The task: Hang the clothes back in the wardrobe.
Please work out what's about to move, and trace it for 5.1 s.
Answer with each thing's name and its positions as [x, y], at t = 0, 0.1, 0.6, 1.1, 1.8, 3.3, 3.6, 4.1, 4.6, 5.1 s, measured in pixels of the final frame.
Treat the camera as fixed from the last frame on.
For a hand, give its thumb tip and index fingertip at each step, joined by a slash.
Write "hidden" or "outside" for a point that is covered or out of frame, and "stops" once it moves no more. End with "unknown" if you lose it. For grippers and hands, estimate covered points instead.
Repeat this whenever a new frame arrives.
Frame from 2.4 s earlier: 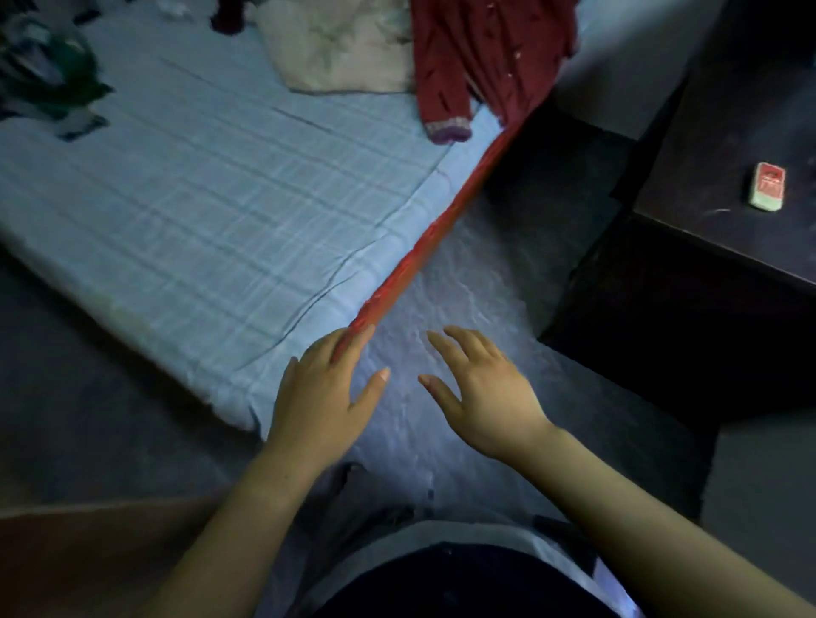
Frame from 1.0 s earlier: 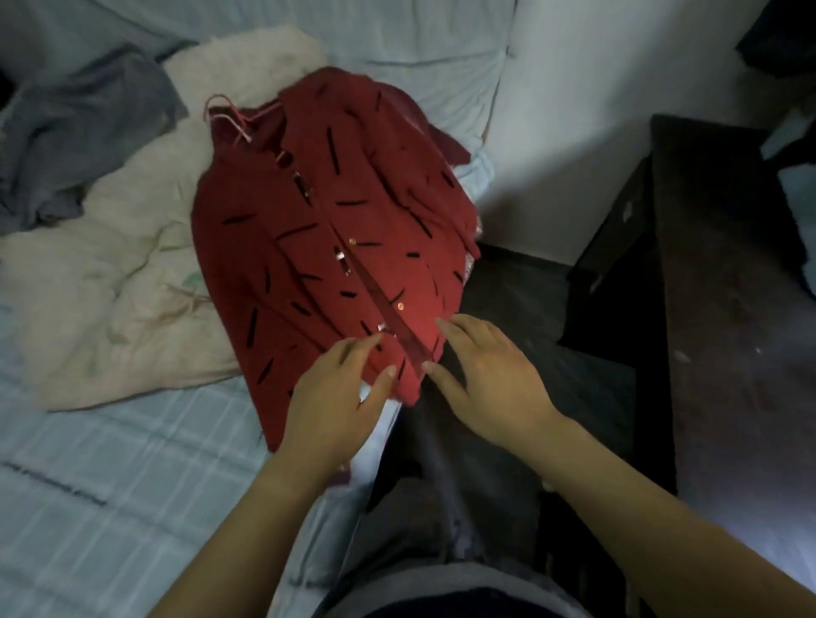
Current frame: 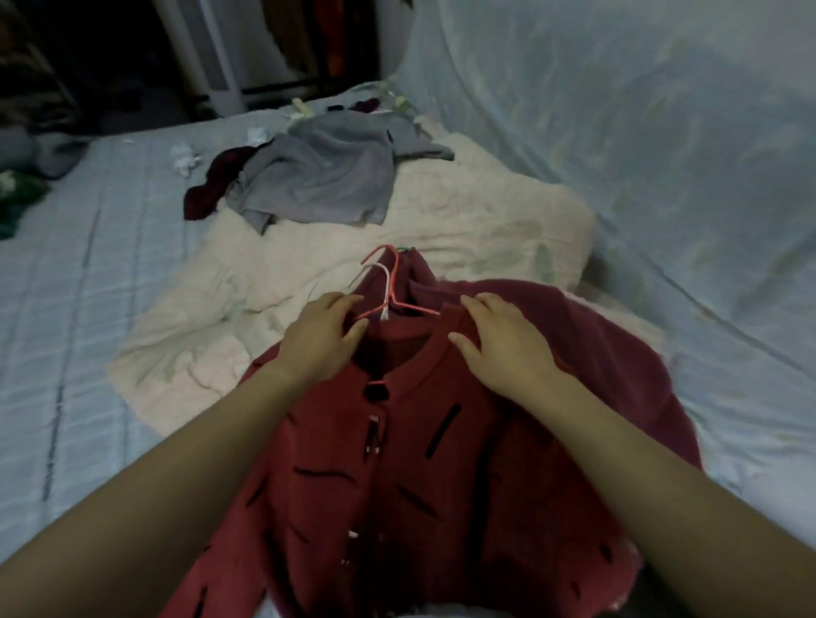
red cardigan with black dashes on a hanger: [421, 471] [421, 465] [399, 479] outside outside hidden hidden hidden hidden hidden
left hand: [364, 320]/[360, 302] [360, 314]/[354, 308] [315, 350]/[316, 350] outside unknown
right hand: [450, 331]/[465, 292] [452, 328]/[462, 294] [432, 338]/[421, 322] outside unknown

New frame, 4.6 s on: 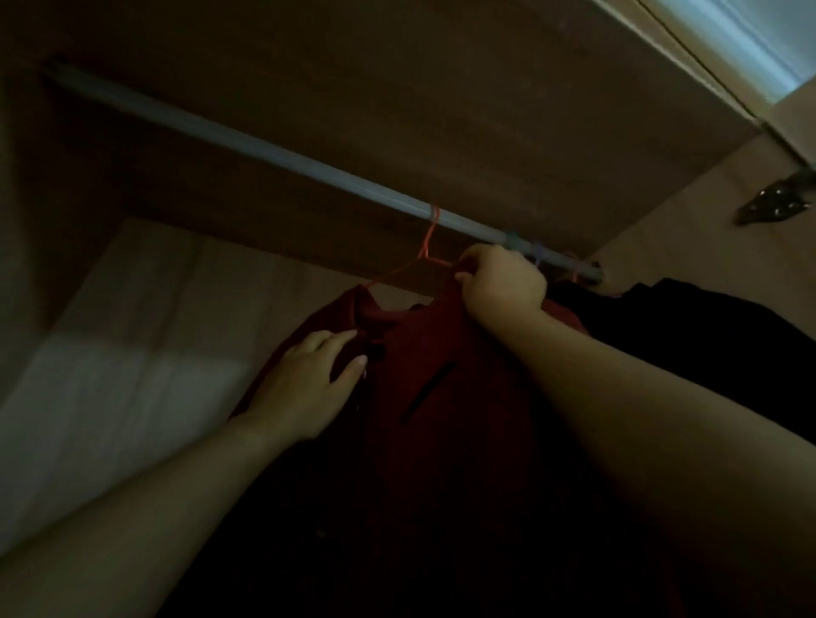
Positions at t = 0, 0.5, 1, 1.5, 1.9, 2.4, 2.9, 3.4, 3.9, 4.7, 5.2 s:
red cardigan with black dashes on a hanger: [427, 459] [616, 343] stops
left hand: [362, 354]/[356, 324] outside/[436, 603] unknown
right hand: [461, 269]/[461, 268] outside unknown

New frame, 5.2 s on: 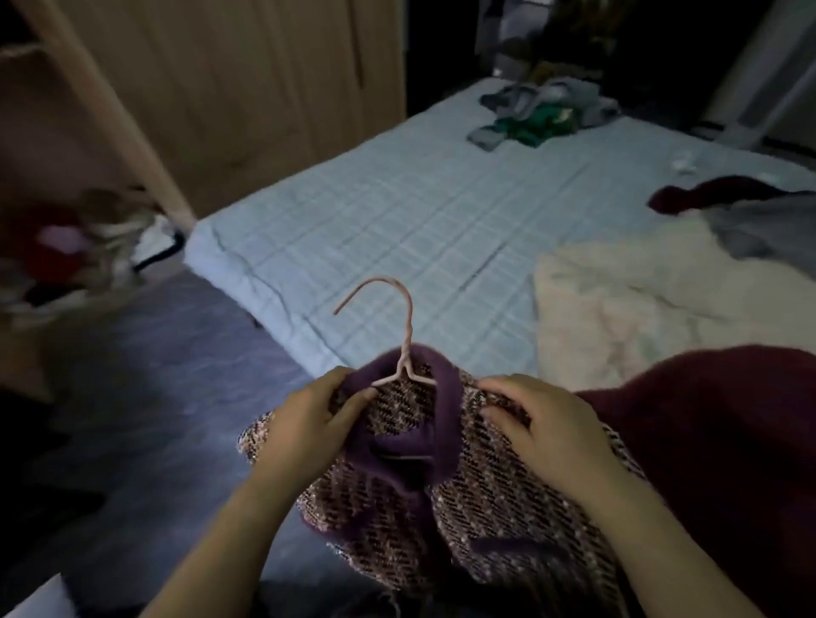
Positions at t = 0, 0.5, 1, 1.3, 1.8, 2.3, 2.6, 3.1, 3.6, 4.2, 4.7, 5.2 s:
purple-trimmed tweed jacket on a hanger: [446, 497] [236, 386] [94, 247] outside outside outside outside outside outside outside hidden hidden
left hand: [375, 390]/[368, 393] [117, 300]/[117, 307] outside outside outside outside outside outside outside outside outside [3, 168]/[40, 180]
right hand: [476, 407]/[471, 384] [204, 311]/[183, 279] [15, 148]/[10, 146] outside outside outside outside outside outside outside outside outside/[20, 201]

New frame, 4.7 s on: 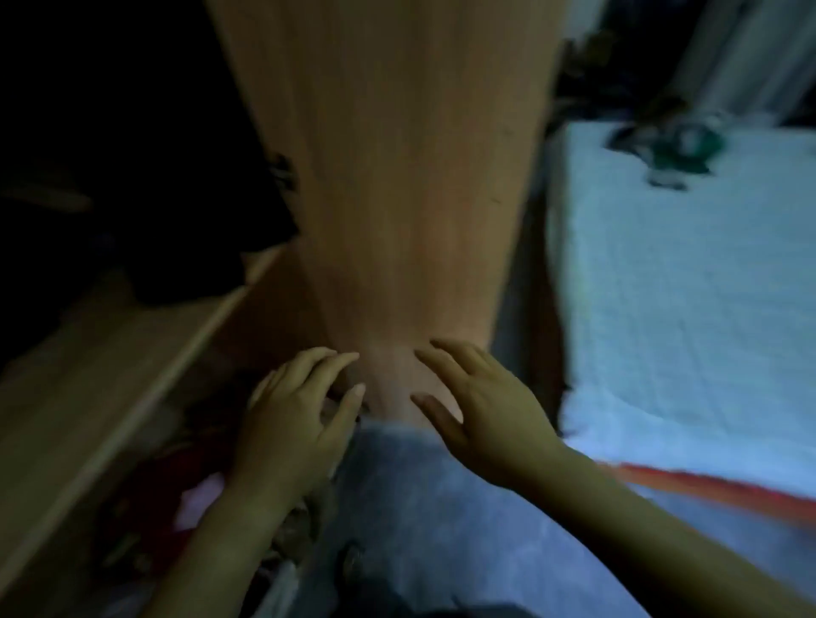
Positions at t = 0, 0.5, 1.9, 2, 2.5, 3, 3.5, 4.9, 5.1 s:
left hand: [358, 386]/[356, 357] outside outside outside outside outside outside outside outside
right hand: [414, 393]/[417, 357] outside outside outside outside outside outside outside outside

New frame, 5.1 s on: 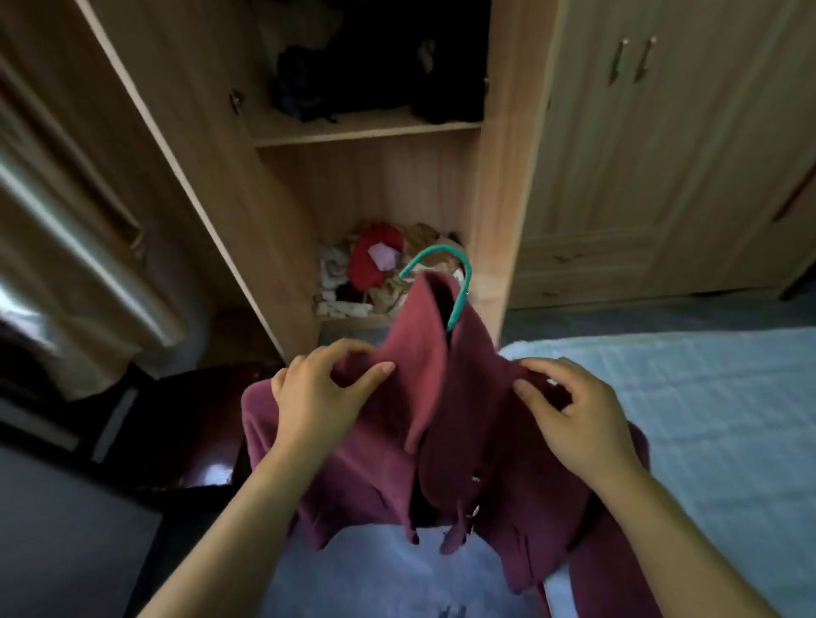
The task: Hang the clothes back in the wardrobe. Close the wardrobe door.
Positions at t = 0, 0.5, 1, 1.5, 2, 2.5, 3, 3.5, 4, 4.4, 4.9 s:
maroon collared coat on a teal hanger: [453, 459] [358, 214] [337, 6] outside outside outside outside outside stops
left hand: [394, 364]/[378, 350] [298, 97]/[293, 103] outside outside outside outside outside outside [323, 18]/[323, 17] [320, 102]/[314, 101] [248, 192]/[242, 197]
right hand: [514, 385]/[510, 365] [373, 117]/[369, 106] outside outside outside outside outside outside [345, 21]/[353, 22] [343, 100]/[349, 99] [275, 173]/[283, 177]

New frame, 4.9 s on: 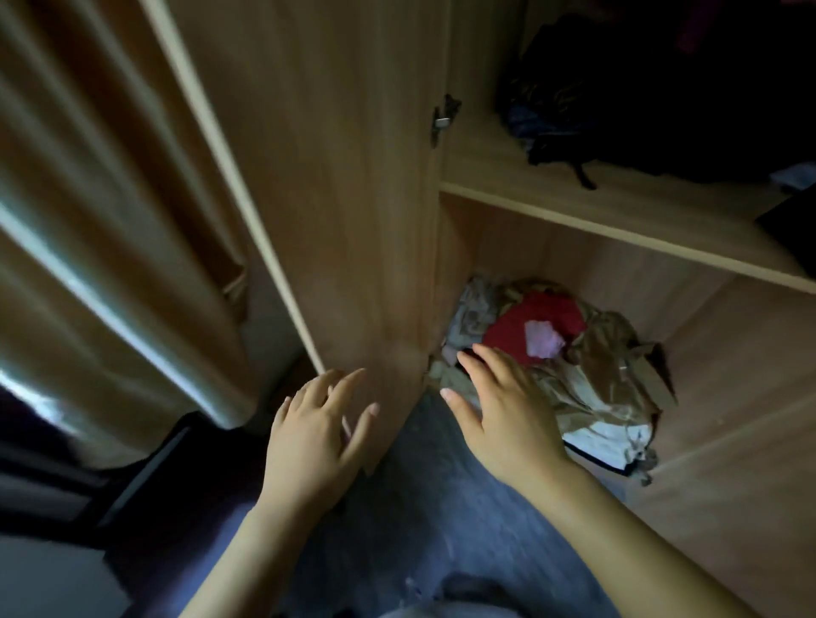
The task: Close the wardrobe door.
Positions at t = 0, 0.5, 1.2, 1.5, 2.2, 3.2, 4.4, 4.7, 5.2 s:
left wooden wardrobe door: [344, 204] [314, 142] [417, 120] [542, 106] [620, 30] [589, 221] stops
right wooden wardrobe door: [752, 510] [752, 510] [752, 510] [752, 510] [752, 510] [752, 510] outside outside outside
left hand: [372, 406]/[364, 376] [195, 385]/[206, 349] [280, 319]/[300, 284] [442, 256]/[458, 224] [629, 130]/[643, 85] [710, 360]/[720, 345] outside outside [799, 348]/[773, 288]
right hand: [446, 385]/[459, 352] [226, 216]/[272, 147] [377, 230]/[424, 151] [576, 234]/[653, 165] [720, 151]/[790, 79] [790, 483]/outside outside outside outside

